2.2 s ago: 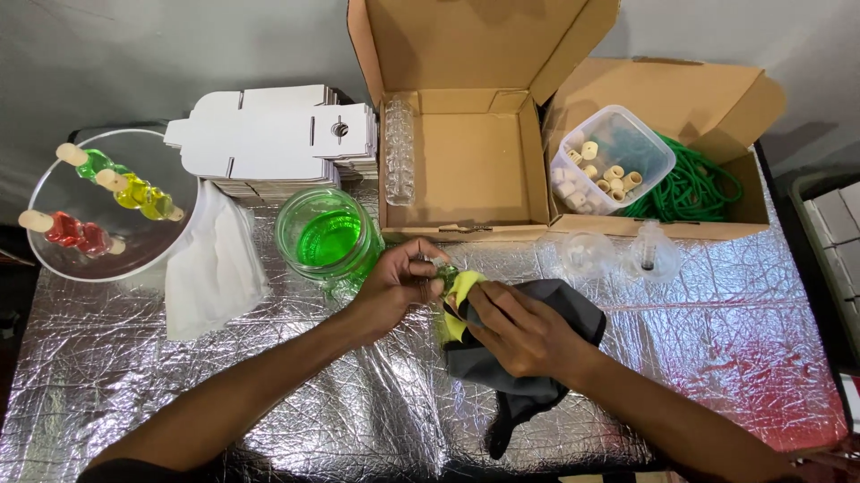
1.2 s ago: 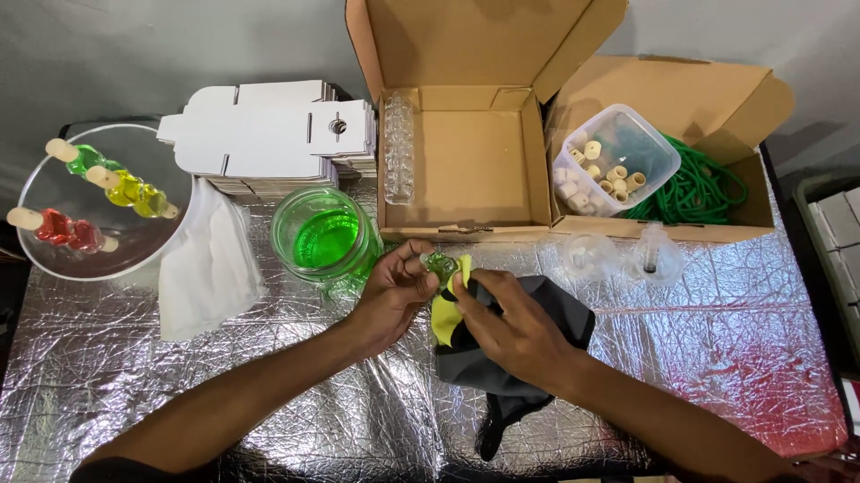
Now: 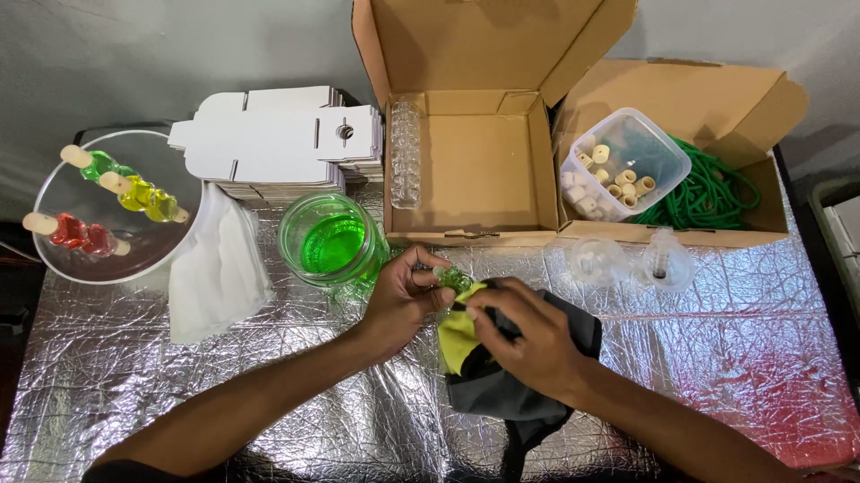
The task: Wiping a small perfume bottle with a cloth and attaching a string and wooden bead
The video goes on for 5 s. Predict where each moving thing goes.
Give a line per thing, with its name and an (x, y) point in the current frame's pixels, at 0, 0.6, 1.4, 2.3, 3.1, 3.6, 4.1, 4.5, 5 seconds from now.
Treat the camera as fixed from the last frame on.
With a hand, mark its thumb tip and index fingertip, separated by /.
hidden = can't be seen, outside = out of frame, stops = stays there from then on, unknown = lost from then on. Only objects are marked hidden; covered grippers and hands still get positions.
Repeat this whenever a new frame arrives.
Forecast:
small glass bottle of green perfume: (453, 280) (458, 285) (466, 305) (472, 301) (460, 310) (462, 308) (467, 312) stops
yellow and dark grey cloth: (517, 365) (521, 357) (523, 377) (526, 366) (526, 365) (530, 371) (537, 368) (539, 374) (536, 380)
left hand: (457, 295)/(445, 274) (465, 301)/(456, 274) (472, 314)/(468, 286) (473, 314)/(467, 290) (453, 317)/(459, 300) (449, 322)/(458, 276) (467, 316)/(460, 268) (461, 325)/(465, 264) (481, 333)/(469, 276)
right hand: (470, 311)/(470, 303) (507, 276)/(499, 268) (486, 293)/(481, 297) (515, 270)/(504, 268) (497, 323)/(474, 299) (490, 329)/(476, 314) (503, 286)/(495, 275) (475, 324)/(466, 295) (487, 297)/(489, 300)

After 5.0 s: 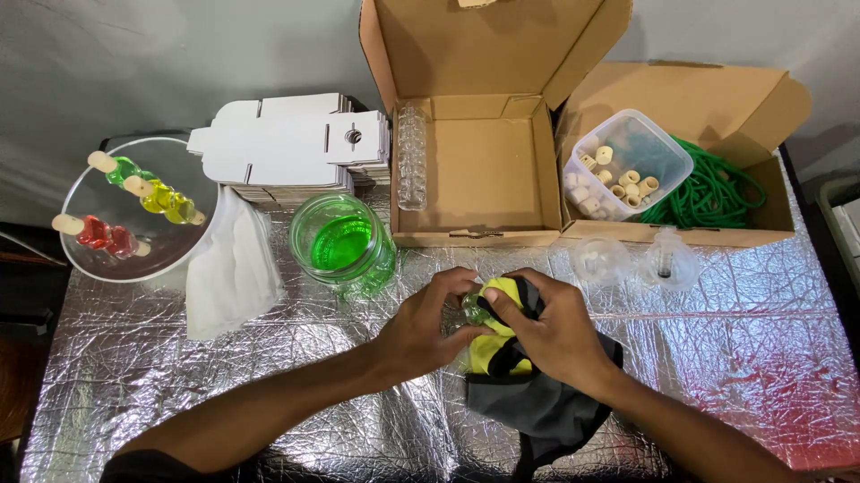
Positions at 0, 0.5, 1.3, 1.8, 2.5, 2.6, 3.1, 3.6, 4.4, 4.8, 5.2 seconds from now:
small glass bottle of green perfume: (473, 307) (470, 311) (472, 293) (465, 306) (468, 308) (469, 308) (476, 318) (484, 309) (483, 325) (477, 316) (474, 289)
yellow and dark grey cloth: (537, 374) (528, 382) (527, 375) (533, 378) (535, 381) (536, 382) (542, 394) (559, 399) (568, 408) (567, 395) (555, 373)
left hand: (484, 329)/(472, 273) (462, 307)/(475, 275) (468, 313)/(484, 299) (462, 284)/(447, 336) (468, 302)/(450, 327) (471, 307)/(454, 332) (476, 321)/(474, 315) (474, 342)/(479, 265) (467, 352)/(474, 356) (476, 331)/(493, 294) (461, 301)/(481, 275)
right hand: (490, 293)/(492, 297) (491, 295)/(484, 301) (502, 301)/(498, 285) (478, 328)/(483, 307) (485, 320)/(487, 309) (486, 320)/(490, 309) (487, 331)/(507, 326) (496, 324)/(520, 318) (493, 338)/(516, 332) (495, 324)/(512, 319) (508, 294)/(513, 269)

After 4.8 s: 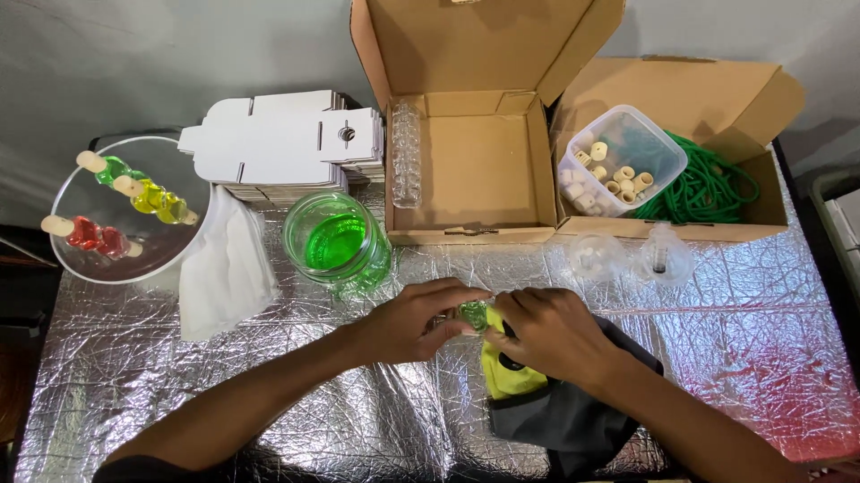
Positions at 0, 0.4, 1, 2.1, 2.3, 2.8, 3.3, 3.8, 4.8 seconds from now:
small glass bottle of green perfume: (473, 314) (470, 287) (467, 292) (462, 297) (463, 303) (460, 294) stops
yellow and dark grey cloth: (564, 392) (551, 370) (544, 365) (537, 363) (537, 365) (537, 368) (539, 354) (532, 357) (530, 361)
left hand: (472, 329)/(490, 292) (458, 299)/(477, 272) (463, 293)/(482, 243) (468, 308)/(466, 298) (471, 312)/(471, 301) (461, 303)/(464, 293) (455, 295)/(465, 280) stops
right hand: (492, 322)/(509, 316) (504, 291)/(509, 266) (492, 292)/(482, 288) (490, 305)/(476, 293) (490, 307)/(474, 296) (476, 331)/(464, 316) (502, 272)/(496, 260) (469, 296)/(479, 284) (481, 296)/(483, 276)

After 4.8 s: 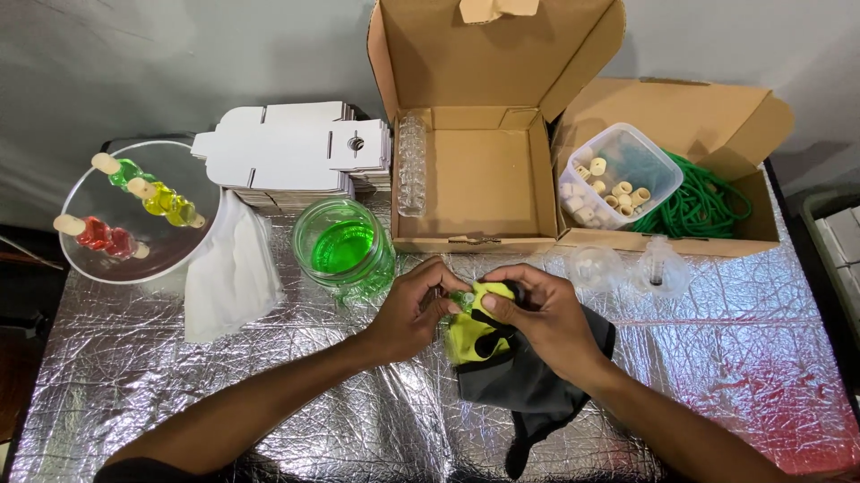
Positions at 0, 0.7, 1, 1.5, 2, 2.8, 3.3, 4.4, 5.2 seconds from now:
left hand: (463, 300)/(466, 292) (460, 300)/(462, 290) (459, 300)/(463, 294) (460, 292)/(460, 287) (456, 292)/(465, 273) (453, 285)/(468, 275) (450, 285)/(466, 285) (446, 288)/(463, 275) (459, 292)/(466, 281)
right hand: (482, 303)/(485, 284) (479, 306)/(483, 293) (476, 312)/(481, 297) (466, 331)/(455, 325) (475, 318)/(475, 304) (487, 306)/(470, 297) (461, 340)/(452, 335) (475, 312)/(472, 289) (491, 290)/(490, 277)

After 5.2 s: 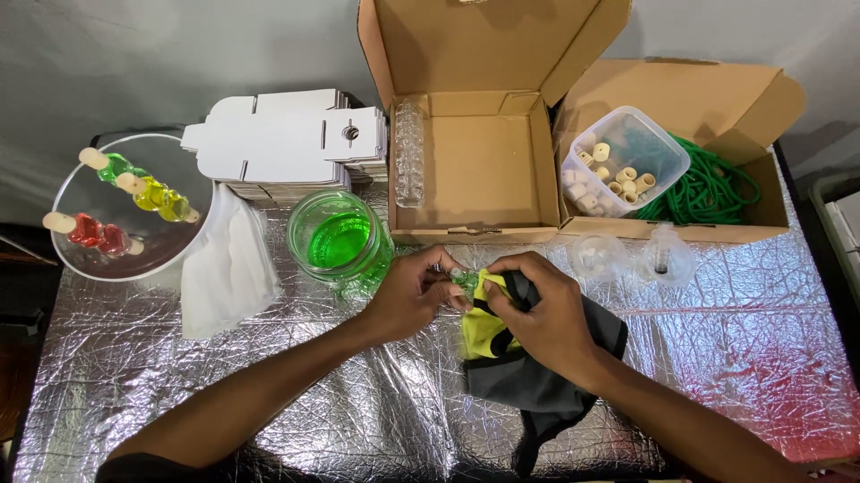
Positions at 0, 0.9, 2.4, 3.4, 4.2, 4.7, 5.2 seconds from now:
right hand: (491, 283)/(491, 269) (490, 278)/(486, 269) (483, 298)/(482, 290) (489, 301)/(493, 290) (482, 307)/(495, 296) (492, 290)/(504, 283) (486, 304)/(494, 297)

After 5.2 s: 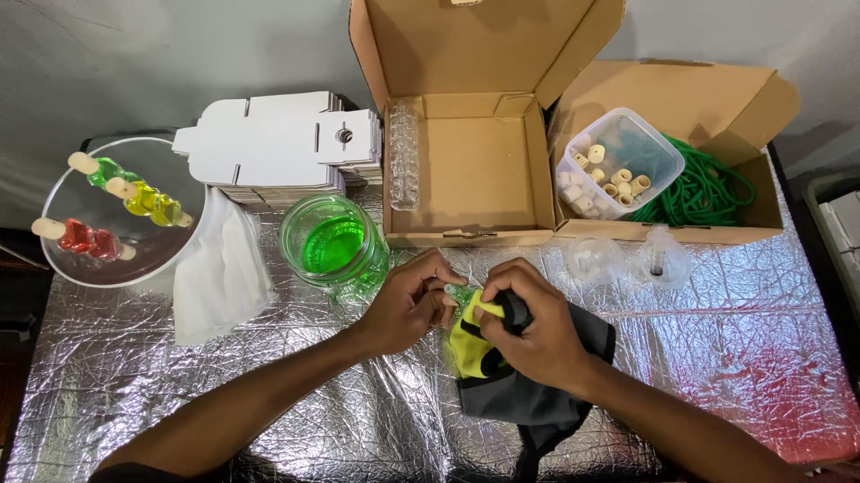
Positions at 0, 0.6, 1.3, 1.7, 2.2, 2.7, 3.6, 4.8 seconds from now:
yellow and dark grey cloth: (529, 372) (535, 360) (532, 361) (529, 365) (523, 364) (524, 363) (527, 357) (523, 354)
left hand: (449, 288)/(459, 286) (457, 291)/(463, 288) (462, 298)/(459, 296) (453, 296)/(454, 287) (450, 300)/(447, 301) (449, 300)/(453, 286) (449, 292)/(454, 278) (448, 300)/(449, 283)
right hand: (481, 308)/(488, 302) (510, 279)/(512, 277) (485, 298)/(484, 289) (472, 306)/(474, 290) (473, 325)/(457, 307) (480, 314)/(467, 303) (485, 317)/(461, 313) (483, 318)/(479, 313)

